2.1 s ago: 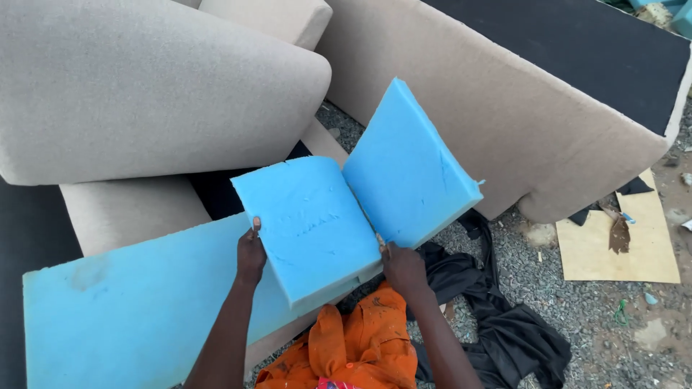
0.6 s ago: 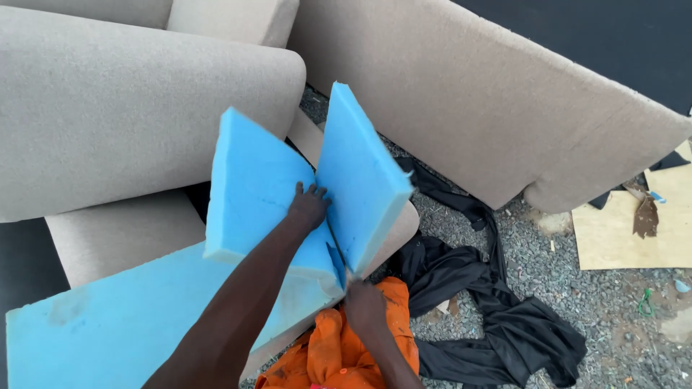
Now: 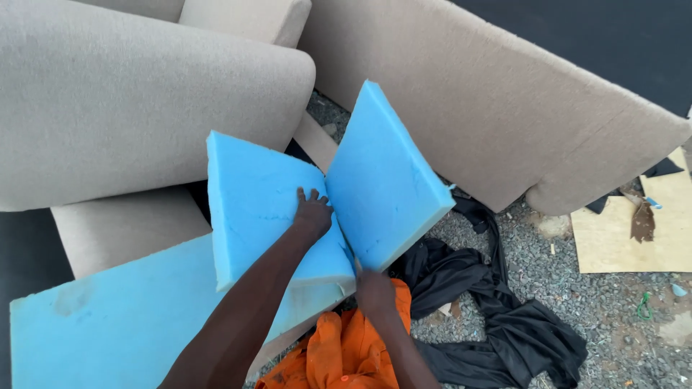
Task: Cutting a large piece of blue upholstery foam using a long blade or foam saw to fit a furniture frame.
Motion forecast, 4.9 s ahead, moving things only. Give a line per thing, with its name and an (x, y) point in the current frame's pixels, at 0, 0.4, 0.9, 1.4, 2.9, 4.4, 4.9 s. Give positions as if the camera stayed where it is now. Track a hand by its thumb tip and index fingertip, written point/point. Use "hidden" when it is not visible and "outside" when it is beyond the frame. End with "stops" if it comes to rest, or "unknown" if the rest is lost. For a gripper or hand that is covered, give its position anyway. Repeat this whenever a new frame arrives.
large blue foam slab: (303, 243) (312, 235) (311, 242) (315, 245) (247, 301) (231, 275) (232, 267)
long blade with wrapped handle: (349, 251) (352, 220) (359, 278) (346, 262) (291, 316) (281, 305) (268, 275)
left hand: (324, 213)/(327, 211) (314, 216)/(320, 212) (315, 223)/(318, 217) (311, 231)/(314, 224) (280, 288)/(295, 282) (258, 245)/(256, 247) (263, 263)/(266, 260)
right hand: (355, 268)/(359, 281) (365, 256)/(371, 265) (379, 310)/(384, 313) (357, 279)/(362, 289) (301, 334)/(309, 335) (293, 331)/(300, 344) (282, 309)/(286, 322)

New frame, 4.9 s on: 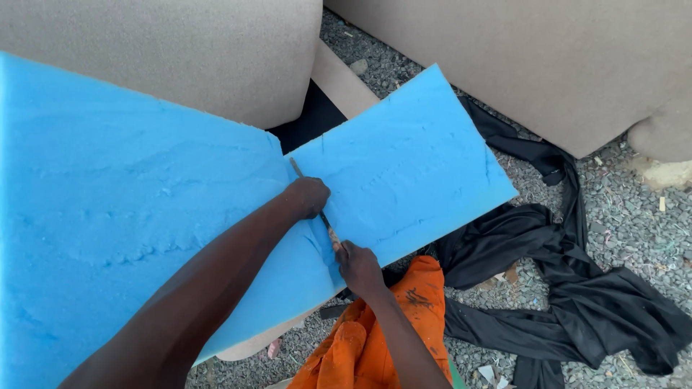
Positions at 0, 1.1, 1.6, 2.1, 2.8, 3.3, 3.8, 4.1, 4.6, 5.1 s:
large blue foam slab: (281, 205) (278, 207) (277, 173) (217, 140) (163, 275) (179, 276) (104, 281) (40, 277) outside (197, 286)
long blade with wrapped handle: (321, 213) (339, 292) (421, 277) (301, 52) (195, 97) (213, 102) (164, 6) outside outside (21, 69)
left hand: (313, 203)/(316, 201) (316, 202)/(312, 202) (303, 175)/(306, 169) (252, 126)/(251, 118) (200, 231)/(200, 231) (104, 193)/(9, 224) outside outside unknown
right hand: (336, 248)/(340, 263) (352, 314)/(357, 328) (454, 323)/(448, 331) (332, 141)/(340, 177) (264, 149)/(286, 161) (274, 151)/(294, 163) (260, 107)/(289, 129) (270, 28)/(301, 67) outside (186, 106)/(230, 96)

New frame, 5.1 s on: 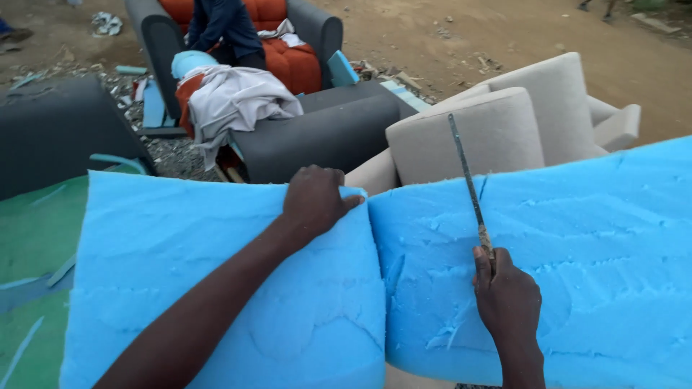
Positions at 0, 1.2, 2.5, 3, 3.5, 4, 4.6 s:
large blue foam slab: (373, 276) (393, 272) (426, 272) (429, 270) (427, 273) (427, 271) (424, 278)
long blade with wrapped handle: (470, 186) (420, 217) (428, 292) (432, 303) (434, 320) (430, 321) (428, 314)
left hand: (359, 198)/(340, 188) (388, 268)/(394, 267) (416, 268)/(428, 268) (420, 265)/(433, 266) (419, 269)/(432, 267) (421, 270)/(434, 265) (425, 276)/(437, 269)
right hand: (480, 254)/(492, 274) (437, 255)/(441, 264) (433, 317)/(437, 319) (436, 324)/(438, 328) (438, 343)/(442, 349) (434, 348)/(439, 356) (428, 340)/(433, 349)

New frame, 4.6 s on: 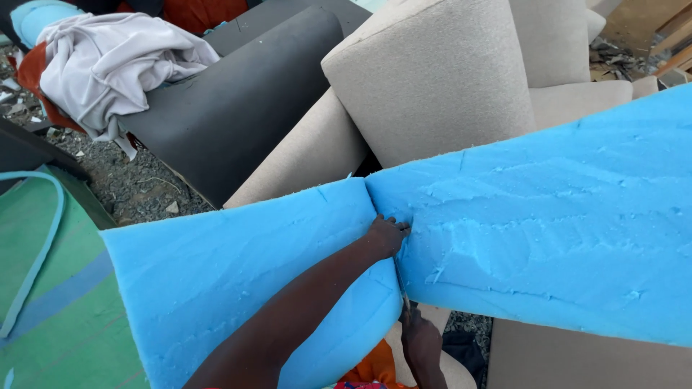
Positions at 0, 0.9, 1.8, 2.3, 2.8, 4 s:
right hand: (405, 316)/(411, 322) (404, 331)/(412, 337) (405, 332)/(412, 335) (405, 330)/(411, 336) stops

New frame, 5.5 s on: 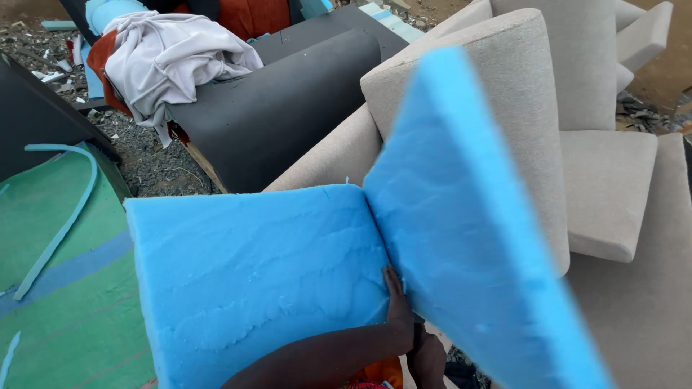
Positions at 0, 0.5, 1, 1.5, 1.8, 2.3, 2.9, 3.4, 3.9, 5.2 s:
large blue foam slab: (384, 254) (330, 221) (315, 254) (282, 272) (275, 253) (283, 203) (277, 190) (289, 221) (302, 244) (298, 261)
long blade with wrapped handle: hidden (399, 280) (356, 319) (330, 352) (326, 344) (303, 257) (288, 209) (308, 270) (308, 306) (309, 317)
left hand: (411, 311)/(405, 293) (380, 270)/(380, 259) (332, 267)/(328, 273) (300, 302)/(297, 305) (298, 288)/(298, 292) (289, 207)/(296, 211) (261, 180)/(281, 179) (282, 243)/(301, 235) (311, 262)/(308, 261) (294, 278)/(322, 260)

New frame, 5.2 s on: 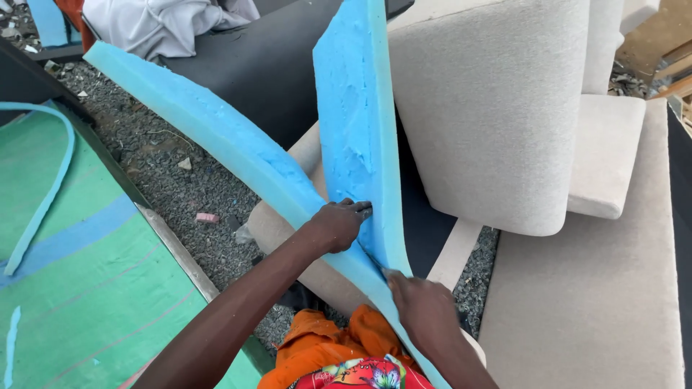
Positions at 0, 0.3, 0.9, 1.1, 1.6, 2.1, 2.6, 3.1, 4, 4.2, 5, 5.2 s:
large blue foam slab: (346, 211) (350, 210) (353, 215) (355, 215) (358, 223) (361, 228) (361, 239) (361, 243) (359, 248) (354, 249) (362, 253) (365, 259)
long blade with wrapped handle: (374, 261) (384, 271) (383, 265) (394, 286) (399, 294) (395, 293) (411, 312) (403, 299) (396, 296) (408, 313) (407, 318) (414, 329)
left hand: (344, 227)/(369, 209) (364, 230)/(362, 231) (382, 239)/(354, 240) (384, 238)/(355, 237) (383, 235)/(353, 240) (382, 236)/(350, 239) (382, 282)/(385, 278) (369, 289)/(395, 270) (359, 294)/(393, 272) (361, 295)/(395, 272) (372, 291)/(391, 275) (393, 294)/(388, 292)
right hand: (391, 282)/(390, 271) (397, 290)/(397, 277) (396, 295)/(397, 280) (412, 316)/(411, 300) (418, 326)/(416, 308) (410, 318)/(410, 305) (423, 341)/(421, 321) (419, 328)/(416, 308) (411, 324)/(411, 310) (432, 348)/(429, 333) (431, 355)/(429, 338) (427, 357)/(425, 337)

